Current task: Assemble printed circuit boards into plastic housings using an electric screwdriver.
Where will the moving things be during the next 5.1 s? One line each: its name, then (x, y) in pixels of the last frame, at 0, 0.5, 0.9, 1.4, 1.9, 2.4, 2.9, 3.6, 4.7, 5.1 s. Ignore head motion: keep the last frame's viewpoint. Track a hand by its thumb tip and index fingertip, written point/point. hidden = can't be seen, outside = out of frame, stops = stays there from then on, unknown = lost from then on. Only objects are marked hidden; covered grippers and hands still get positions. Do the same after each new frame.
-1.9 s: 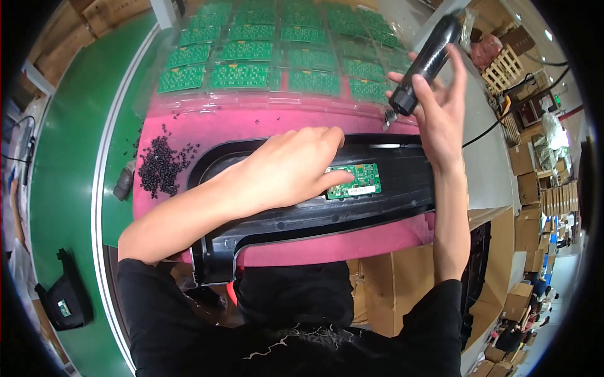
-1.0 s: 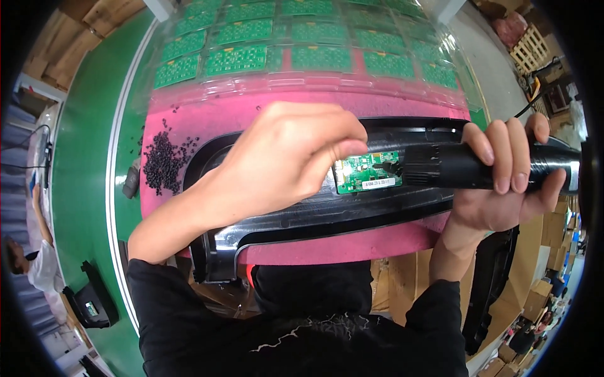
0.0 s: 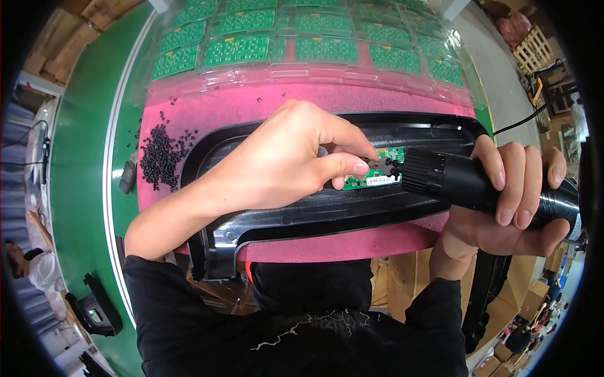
black electric screwdriver: (486, 186) (497, 173) (499, 137) (498, 140) (491, 113) (487, 178) (482, 186) (468, 190) (454, 149) (454, 152)
left hand: (360, 164)/(368, 164) (348, 154)/(345, 150) (343, 178)/(339, 166) (338, 193)/(329, 181) (332, 191)/(321, 181) (360, 184)/(353, 166) (353, 184)/(347, 167) (333, 164)/(344, 156) (325, 167)/(338, 142) (321, 171)/(345, 141)
right hand: (562, 234)/(555, 182) (561, 208)/(546, 151) (520, 126)/(492, 99) (512, 125)/(491, 98) (493, 96)/(462, 70) (566, 200)/(550, 156) (557, 231)/(541, 169) (537, 261)/(528, 176) (498, 148)/(459, 87) (507, 145)/(455, 91)

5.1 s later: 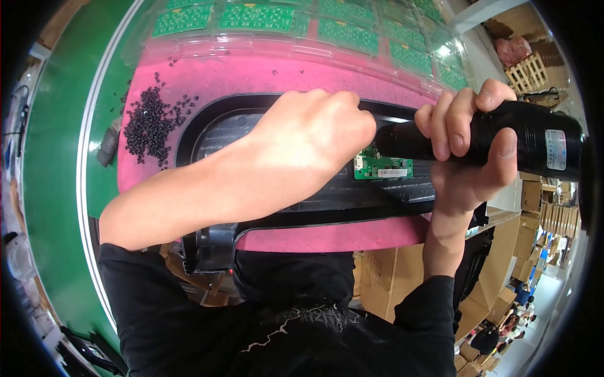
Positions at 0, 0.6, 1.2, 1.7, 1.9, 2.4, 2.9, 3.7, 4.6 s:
black electric screwdriver: (477, 139) (475, 123) (492, 191) (480, 187) (482, 188) (483, 190) (498, 210) (517, 170) (472, 117)
black plastic housing: (330, 184) (330, 184) (330, 184) (330, 184) (330, 184) (330, 184) (330, 184) (330, 184) (339, 162)
green circuit board: (383, 163) (383, 163) (383, 163) (383, 163) (383, 163) (383, 163) (383, 163) (383, 163) (373, 155)
left hand: (337, 148)/(366, 122) (344, 146)/(357, 126) (378, 165)/(382, 153) (367, 151)/(349, 142) (370, 151)/(354, 139) (350, 161)/(344, 153) (379, 184)/(386, 163) (378, 166)/(382, 149) (275, 118)/(280, 90)
right hand: (520, 138)/(480, 93) (505, 128)/(455, 81) (556, 247)/(555, 195) (521, 242)/(494, 162) (508, 249)/(479, 165) (501, 251)/(468, 155) (551, 269)/(548, 206) (523, 230)/(500, 178) (519, 103)/(503, 100)

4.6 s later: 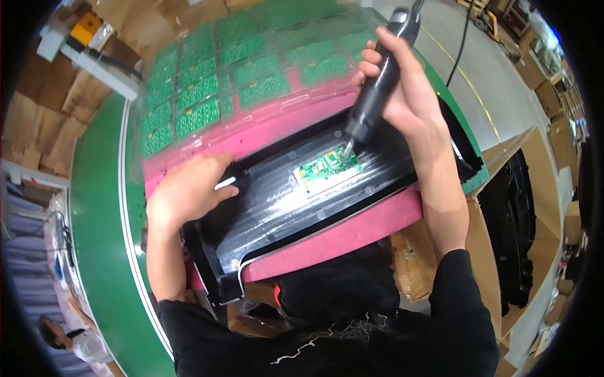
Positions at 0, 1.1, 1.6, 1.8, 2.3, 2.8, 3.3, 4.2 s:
black electric screwdriver: (380, 80) (355, 50) stops
black plastic housing: (311, 188) hidden hidden hidden hidden (102, 300) stops
green circuit board: (327, 170) hidden hidden hidden hidden (102, 310) stops
black plastic housing: hidden hidden (497, 221) (499, 226) (565, 192) (392, 190) (327, 205) (310, 198)
green circuit board: hidden hidden hidden hidden hidden hidden (227, 57) (224, 41)
left hand: (230, 185)/(225, 166) (122, 265)/(109, 250) unknown
right hand: (385, 32)/(375, 44) (519, 179)/(527, 165) (505, 221)/(508, 220) (503, 235)/(508, 234) unknown

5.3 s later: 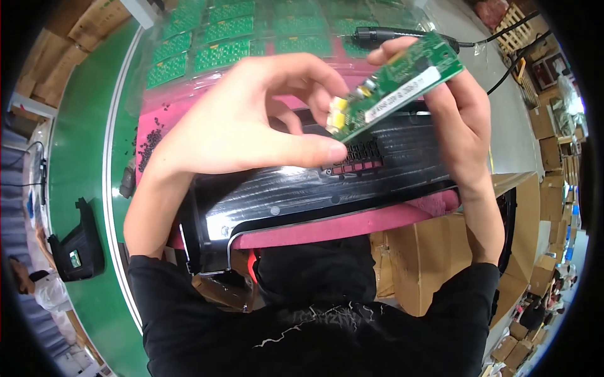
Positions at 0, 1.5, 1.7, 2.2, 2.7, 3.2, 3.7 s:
black electric screwdriver: (404, 39) (404, 39) (404, 39) (385, 35) (409, 14) (419, 62) (444, 105)
green circuit board: (394, 88) (338, 147) (337, 146) (342, 142) stops
left hand: (331, 160)/(343, 95) (302, 166)/(301, 128) (301, 160)/(295, 120) (183, 139)/(189, 116) (183, 124)/(186, 114) (303, 95)/(306, 84) (320, 107)/(318, 102)
right hand: (422, 85)/(394, 50) (371, 157)/(369, 122) (371, 161)/(366, 115) (406, 40)/(407, 25) (389, 7)/outside (505, 29)/(446, 4) (534, 103)/(498, 63)

